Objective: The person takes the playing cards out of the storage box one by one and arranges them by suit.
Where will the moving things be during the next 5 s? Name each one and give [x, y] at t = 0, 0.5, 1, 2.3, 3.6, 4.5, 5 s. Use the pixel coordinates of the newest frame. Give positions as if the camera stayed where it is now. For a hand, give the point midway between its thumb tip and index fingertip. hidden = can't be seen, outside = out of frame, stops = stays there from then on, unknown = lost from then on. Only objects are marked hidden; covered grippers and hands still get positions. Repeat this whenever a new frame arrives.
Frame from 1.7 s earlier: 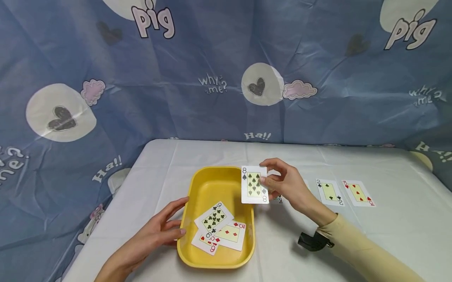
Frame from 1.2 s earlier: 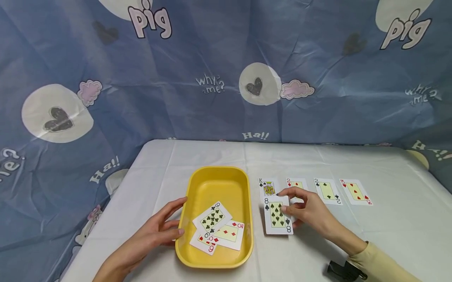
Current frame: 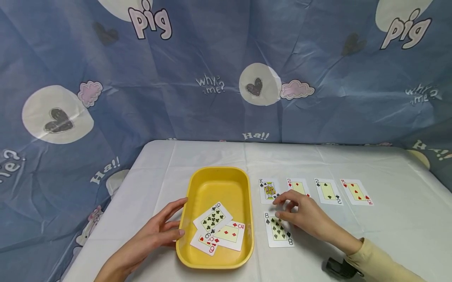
nine of clubs card: [213, 220] [213, 220] [213, 220] [215, 215] [210, 199] [209, 176] [224, 175]
right hand: [270, 211] [250, 203] [219, 211] [201, 218] [204, 187] [212, 165] [228, 166]

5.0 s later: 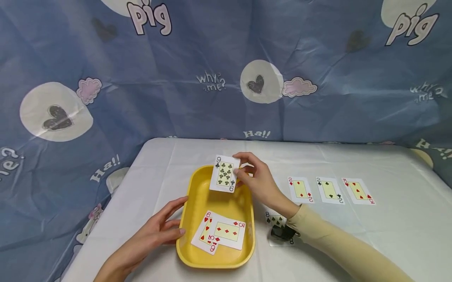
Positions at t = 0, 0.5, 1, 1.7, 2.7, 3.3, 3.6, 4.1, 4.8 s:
nine of clubs card: [225, 174] [255, 178] [288, 184] [329, 199] [354, 230] stops
right hand: [228, 164] [257, 167] [287, 172] [325, 185] [342, 215] [294, 196] [263, 198] [214, 218] [207, 228]

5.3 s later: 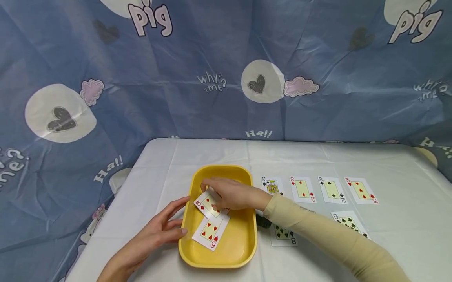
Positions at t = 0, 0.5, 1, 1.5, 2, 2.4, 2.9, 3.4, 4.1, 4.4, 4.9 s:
three of diamonds card: [211, 204] [212, 181] [216, 174] [245, 175] [284, 188] [307, 212] [319, 228] stops
right hand: [203, 200] [206, 173] [213, 165] [245, 164] [279, 175] [300, 199] [309, 215] [303, 206] [251, 199] [225, 206] [202, 220]

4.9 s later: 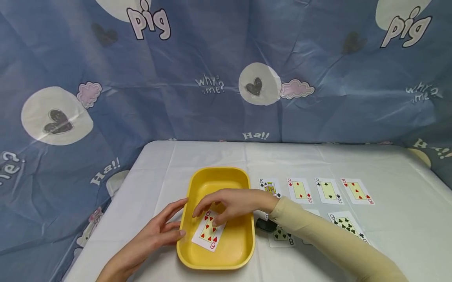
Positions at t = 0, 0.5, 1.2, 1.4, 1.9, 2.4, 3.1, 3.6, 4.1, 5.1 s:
six of hearts card: [210, 230] [209, 228] [210, 215] [210, 205] [207, 185] [215, 173] [243, 179] [285, 181] [333, 186] [380, 226]
right hand: [200, 221] [202, 229] [200, 206] [202, 195] [206, 174] [220, 164] [246, 168] [286, 170] [335, 176] [373, 214]

